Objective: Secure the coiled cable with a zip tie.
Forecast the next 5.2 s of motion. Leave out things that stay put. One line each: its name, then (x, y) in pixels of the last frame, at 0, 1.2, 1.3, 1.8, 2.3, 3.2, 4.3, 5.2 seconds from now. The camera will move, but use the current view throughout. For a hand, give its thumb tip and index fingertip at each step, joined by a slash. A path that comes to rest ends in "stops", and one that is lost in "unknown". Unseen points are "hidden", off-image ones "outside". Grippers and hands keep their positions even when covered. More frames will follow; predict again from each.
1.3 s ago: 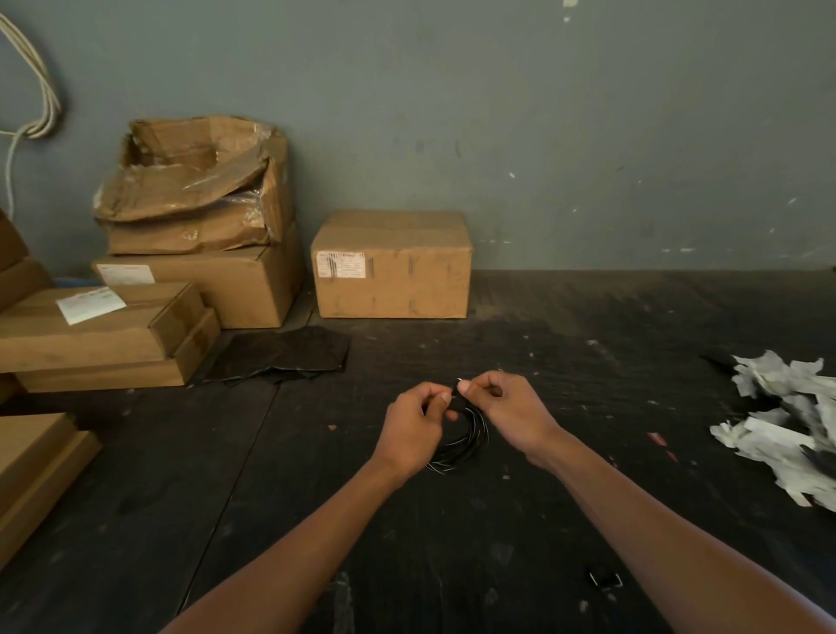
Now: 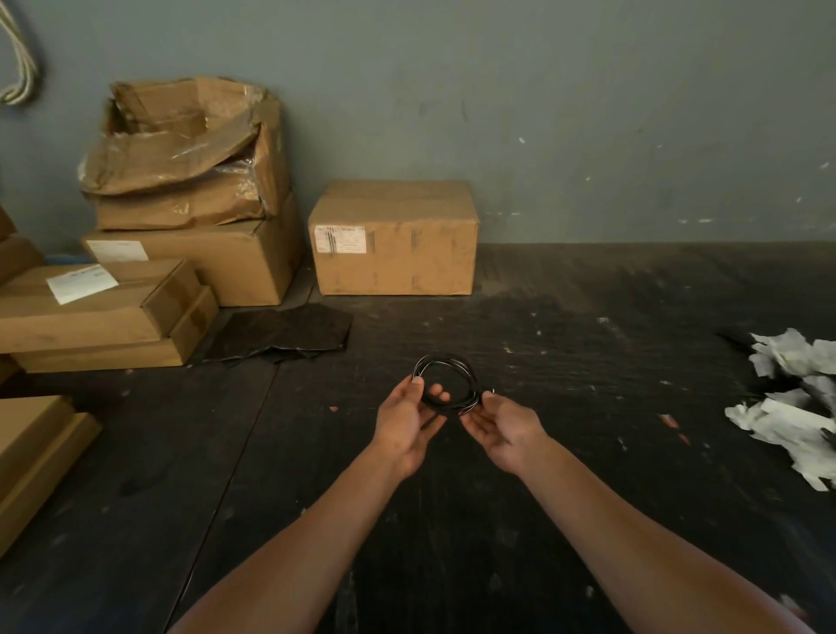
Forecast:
coiled black cable: (445, 383) (463, 405) (461, 407) (445, 432) (445, 417) (445, 421) (443, 432) (458, 389)
small black cable tie: hidden (595, 570) (596, 572) (503, 436) (457, 385) (473, 391) (479, 404) (468, 400)
left hand: (421, 381)/(427, 374) (444, 373)/(456, 365) (442, 375)/(455, 368) (443, 396)/(457, 389) (462, 397)/(465, 402) (465, 391)/(471, 404) (460, 405)/(465, 423) (449, 371)/(456, 353)
right hand: (480, 399)/(472, 394) (603, 585)/(588, 551) (601, 585)/(590, 555) (498, 445)/(502, 436) (465, 380)/(466, 388) (486, 388)/(499, 367) (494, 378)/(474, 362) (451, 411)/(451, 412)

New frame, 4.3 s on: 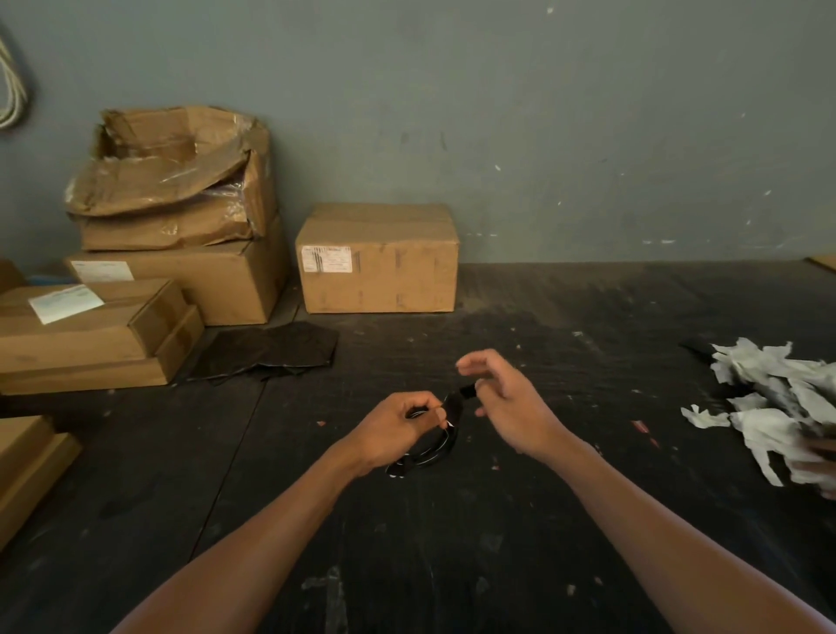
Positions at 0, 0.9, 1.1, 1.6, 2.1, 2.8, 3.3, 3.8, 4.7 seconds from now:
coiled black cable: (428, 435) (442, 395) (439, 395) (434, 380) (431, 398) (440, 407) (444, 411) (442, 395) (423, 427)
small black cable tie: (460, 396) (449, 398) (447, 390) (443, 373) (435, 381) (443, 373) (452, 376) (470, 367) (436, 412)
left hand: (444, 410)/(449, 426) (433, 378)/(439, 362) (436, 385)/(446, 365) (432, 375)/(426, 337) (426, 379)/(420, 354) (434, 384)/(431, 358) (441, 392)/(444, 366) (431, 388)/(434, 380) (399, 422)/(398, 412)
right hand: (475, 383)/(456, 369) (436, 417)/(436, 418) (439, 401)/(438, 402) (440, 382)/(434, 381) (443, 403)/(435, 380) (458, 376)/(448, 366) (457, 378)/(457, 362) (476, 370)/(472, 364) (454, 426)/(446, 418)

